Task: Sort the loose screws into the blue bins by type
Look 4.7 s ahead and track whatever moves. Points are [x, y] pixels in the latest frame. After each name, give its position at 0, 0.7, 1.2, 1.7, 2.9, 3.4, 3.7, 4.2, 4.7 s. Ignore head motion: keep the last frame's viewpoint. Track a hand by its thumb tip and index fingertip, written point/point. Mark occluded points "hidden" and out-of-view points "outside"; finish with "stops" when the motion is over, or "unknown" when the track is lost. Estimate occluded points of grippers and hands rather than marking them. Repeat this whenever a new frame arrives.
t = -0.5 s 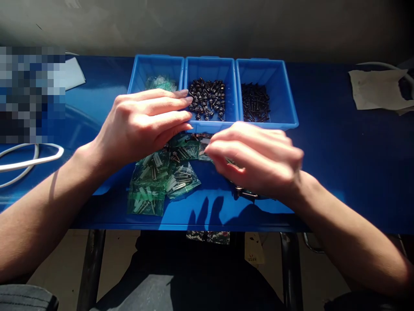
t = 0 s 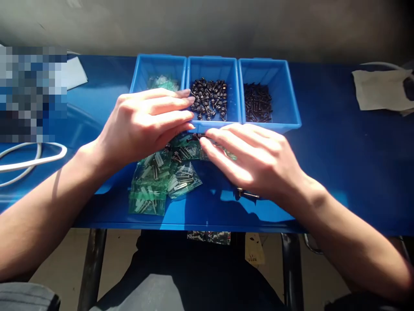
right hand: [213, 148]/[205, 148] [205, 152]/[196, 150] [202, 150]/[200, 154] [225, 121]/[219, 106] [218, 151]/[208, 158] [212, 141]/[205, 149] [197, 158]/[185, 162] [187, 167]/[191, 175] [189, 162]/[193, 169]

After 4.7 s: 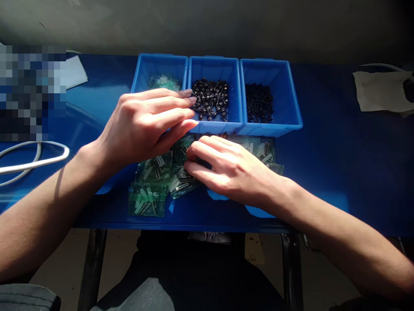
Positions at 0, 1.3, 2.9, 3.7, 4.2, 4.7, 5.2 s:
right hand: [191, 162]/[194, 169] [211, 171]/[203, 179] [221, 157]/[217, 163] [239, 182]/[249, 201] [220, 188]/[219, 195] [250, 135]/[242, 120] [232, 177]/[232, 193]

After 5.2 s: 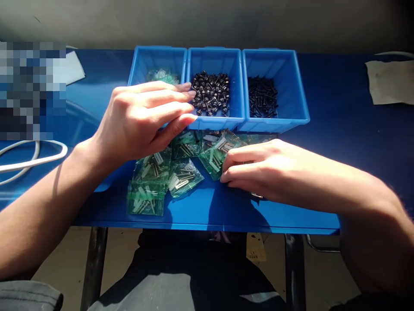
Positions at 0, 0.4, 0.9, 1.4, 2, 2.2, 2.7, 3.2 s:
right hand: [233, 174]/[234, 191] [240, 136]/[239, 134] [248, 190]/[251, 206] [258, 189]/[247, 189] [232, 174]/[234, 173] [247, 126]/[252, 112] unknown

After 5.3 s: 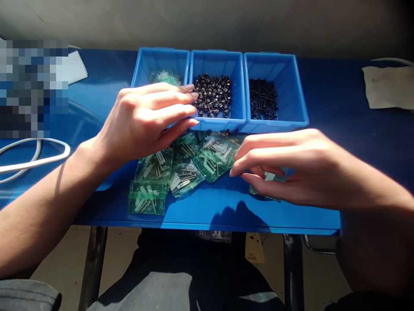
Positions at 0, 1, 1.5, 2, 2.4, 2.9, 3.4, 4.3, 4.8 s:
right hand: [244, 171]/[238, 179] [242, 135]/[237, 146] [236, 134]/[231, 147] [240, 133]/[233, 148] [241, 136]/[234, 147] [244, 138]/[233, 139] [222, 182]/[214, 182] [230, 137]/[225, 146] [234, 141]/[228, 150]

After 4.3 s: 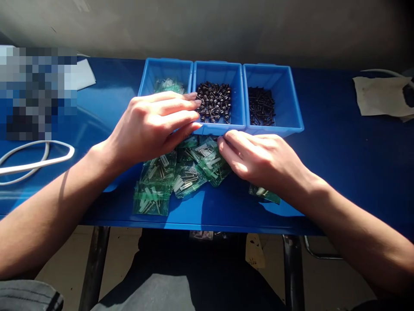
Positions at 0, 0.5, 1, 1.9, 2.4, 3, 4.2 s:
left hand: [194, 128]/[198, 123] [195, 126]/[198, 124] [193, 127]/[203, 125] [193, 127]/[202, 126] [195, 128]/[199, 123] [194, 129]/[200, 124] [186, 98]/[203, 96]
right hand: [230, 141]/[226, 149] [235, 145]/[229, 154] [263, 126]/[252, 101] [230, 143]/[223, 148] [228, 148]/[219, 144] [234, 148]/[219, 138] [177, 145]/[183, 158]

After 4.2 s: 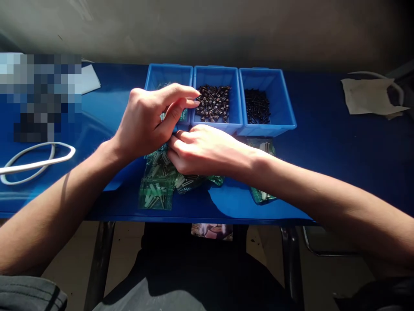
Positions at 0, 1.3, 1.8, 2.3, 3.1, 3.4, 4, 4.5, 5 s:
left hand: [188, 99]/[203, 98] [176, 101]/[196, 89] [163, 89]/[182, 85] [183, 113]/[196, 106] [183, 115]/[198, 111] [182, 115]/[197, 111] [184, 116]/[199, 112] [184, 113]/[201, 94] [188, 109]/[199, 74]
right hand: [180, 144]/[185, 155] [197, 141]/[191, 156] [181, 137]/[182, 146] unknown

